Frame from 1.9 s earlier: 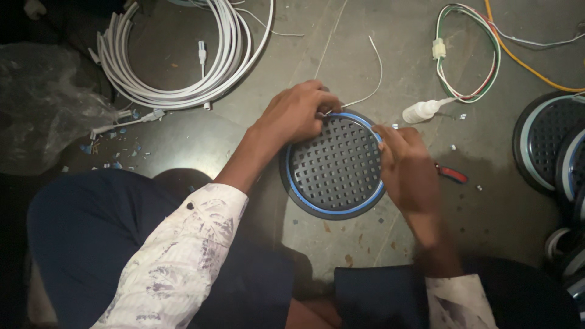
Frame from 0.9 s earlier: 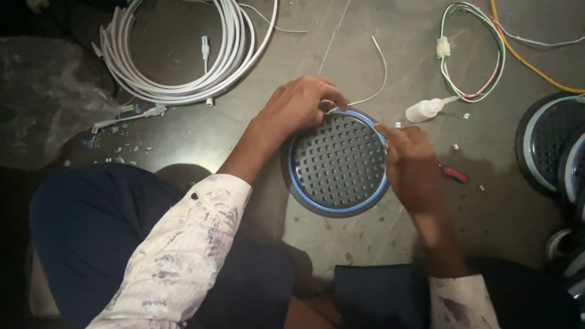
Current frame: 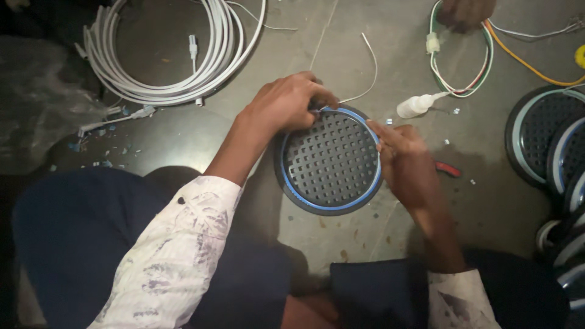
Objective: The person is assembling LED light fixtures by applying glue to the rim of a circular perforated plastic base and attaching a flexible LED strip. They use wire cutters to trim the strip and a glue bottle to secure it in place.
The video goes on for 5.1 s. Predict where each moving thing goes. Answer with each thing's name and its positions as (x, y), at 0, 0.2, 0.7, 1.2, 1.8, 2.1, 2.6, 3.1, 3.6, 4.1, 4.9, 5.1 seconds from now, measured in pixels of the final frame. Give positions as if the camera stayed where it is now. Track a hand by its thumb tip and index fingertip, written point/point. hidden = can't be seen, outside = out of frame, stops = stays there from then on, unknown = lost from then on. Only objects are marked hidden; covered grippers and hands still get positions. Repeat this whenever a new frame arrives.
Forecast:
white glue bottle with long nozzle: (416, 106) (416, 106) (416, 106) (427, 115) (446, 147) (442, 153) (440, 169) (421, 188) (407, 186) (406, 187) (447, 178) (458, 161)
left hand: (311, 117)/(336, 104) (316, 121)/(335, 103) (320, 125)/(335, 105) (337, 134)/(333, 110) (341, 131)/(358, 118) (338, 141)/(369, 123) (349, 130)/(367, 127) (342, 144)/(366, 127) (344, 143)/(367, 130) (344, 146)/(366, 131) (342, 156)/(367, 128) (337, 167)/(367, 123)
right hand: (379, 145)/(371, 122) (381, 146)/(372, 123) (425, 133)/(446, 118) (420, 124)/(426, 105) (433, 157)/(442, 135) (434, 161)/(446, 144) (431, 174)/(440, 160) (417, 194)/(428, 180) (400, 193)/(414, 179) (398, 191)/(412, 180) (437, 180)/(450, 176) (447, 163)/(461, 157)

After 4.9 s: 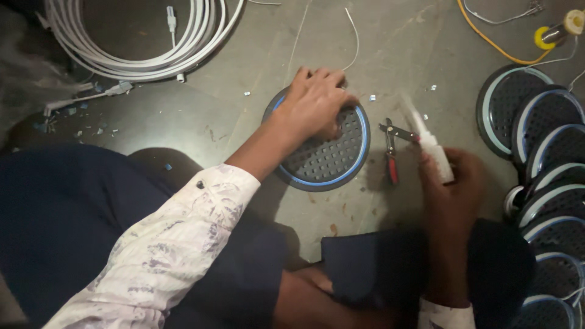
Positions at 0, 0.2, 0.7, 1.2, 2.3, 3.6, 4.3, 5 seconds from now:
white glue bottle with long nozzle: (435, 155) (446, 138) (411, 131) (406, 102) (386, 108) (392, 114) stops
left hand: (331, 134)/(356, 105) (326, 146)/(356, 100) (325, 148)/(353, 97) (329, 147)/(353, 94) (330, 144)/(357, 95) (323, 100)/(313, 63) (316, 87)/(333, 77) (315, 84)/(333, 79)
right hand: (426, 157)/(437, 154) (436, 141)/(448, 134) (400, 136)/(415, 129) (390, 104)/(397, 97) (366, 111)/(379, 109) (372, 118)/(384, 116) (374, 118)/(375, 105) (376, 120)/(376, 107)

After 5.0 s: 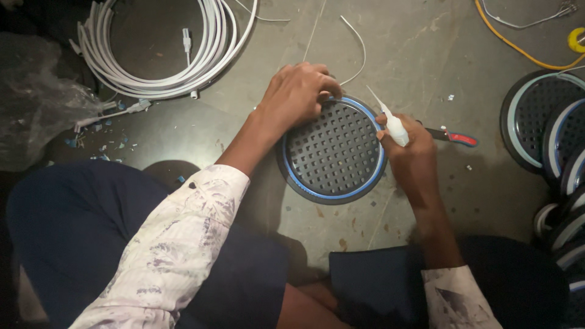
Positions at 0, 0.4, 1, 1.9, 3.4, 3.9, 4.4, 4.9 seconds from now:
white glue bottle with long nozzle: (396, 129) (394, 127) (412, 126) (396, 130) (416, 133) (412, 132) (413, 132) (448, 103)
right hand: (382, 134)/(381, 121) (380, 132)/(379, 119) (396, 130)/(405, 122) (390, 137)/(398, 119) (408, 139)/(418, 124) (407, 139)/(415, 122) (407, 139)/(416, 122) (437, 110)/(454, 97)

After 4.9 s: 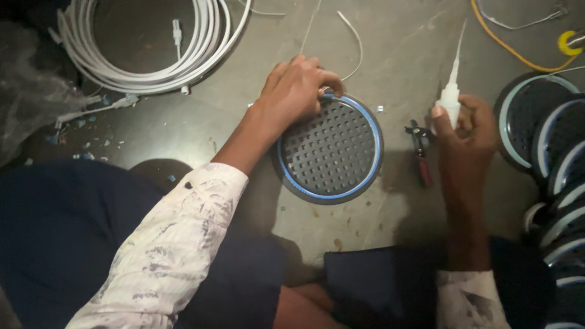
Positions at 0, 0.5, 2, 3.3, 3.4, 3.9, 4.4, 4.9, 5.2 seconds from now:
black perforated round base with blue LED strip: (328, 149) (327, 148) (328, 150) (328, 151) (329, 151) (329, 150) (330, 141) (343, 144) (411, 210)
white glue bottle with long nozzle: (448, 106) (432, 100) (439, 98) stops
left hand: (322, 97)/(338, 91) (318, 98)/(337, 90) (318, 97)/(340, 90) (319, 97)/(340, 94) (319, 96)/(340, 93) (297, 82)/(302, 68) (304, 111)/(278, 111) (306, 135)/(280, 93) (300, 184)/(282, 138)
right hand: (436, 112)/(453, 100) (421, 105)/(439, 98) (379, 145)/(389, 139) (383, 140)/(387, 130) (383, 140)/(387, 130) (387, 139)/(391, 133) (367, 139)/(386, 125) (374, 156)/(416, 113) (476, 252)/(557, 193)

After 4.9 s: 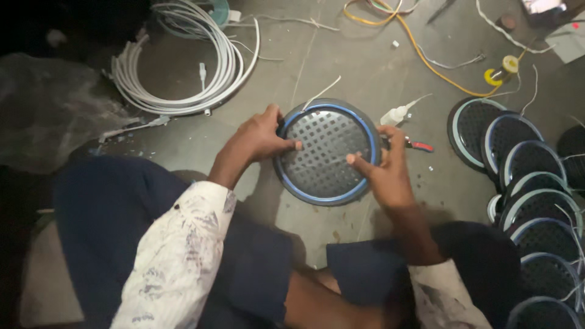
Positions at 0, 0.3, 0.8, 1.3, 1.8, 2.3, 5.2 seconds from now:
black perforated round base with blue LED strip: (327, 153) (373, 168) outside outside outside outside outside
left hand: (300, 147)/(280, 120) (299, 161)/(285, 138) (306, 204)/(297, 177) (319, 258)/(312, 232) outside/(355, 313) outside (343, 264)/(333, 249)
right hand: (350, 158)/(376, 128) (418, 196)/(456, 152) outside outside outside outside outside

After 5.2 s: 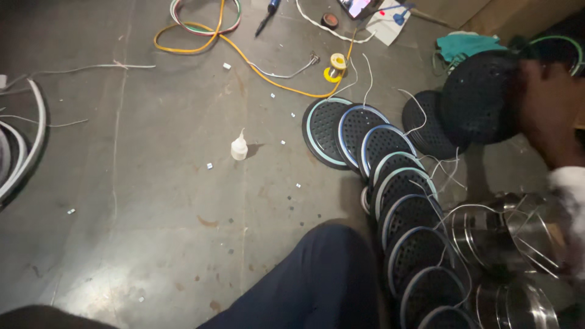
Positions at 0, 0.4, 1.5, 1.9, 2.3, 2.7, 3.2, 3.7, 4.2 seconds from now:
black perforated round base: (484, 97) (452, 112) (163, 193) (151, 189) (144, 141) (151, 182) (164, 212) (158, 215) (141, 210)
black perforated round base: (484, 100) (452, 115) (153, 201) (140, 195) (135, 145) (119, 132) stops
short white LED strip with wire lead: hidden hidden hidden hidden hidden hidden hidden outside (125, 192)
left hand: outside/(222, 318) outside/(223, 317) (118, 191)/(101, 214) (116, 195)/(90, 214) (118, 164)/(88, 158) (115, 215)/(80, 218) outside outside (171, 266)/(162, 251)
right hand: (523, 85)/(524, 75) (506, 88)/(502, 83) (213, 155)/(202, 150) (189, 193)/(209, 178) (185, 162)/(203, 142) (199, 201)/(217, 180) (209, 207)/(229, 197) (205, 203)/(224, 198) (192, 180)/(185, 172)

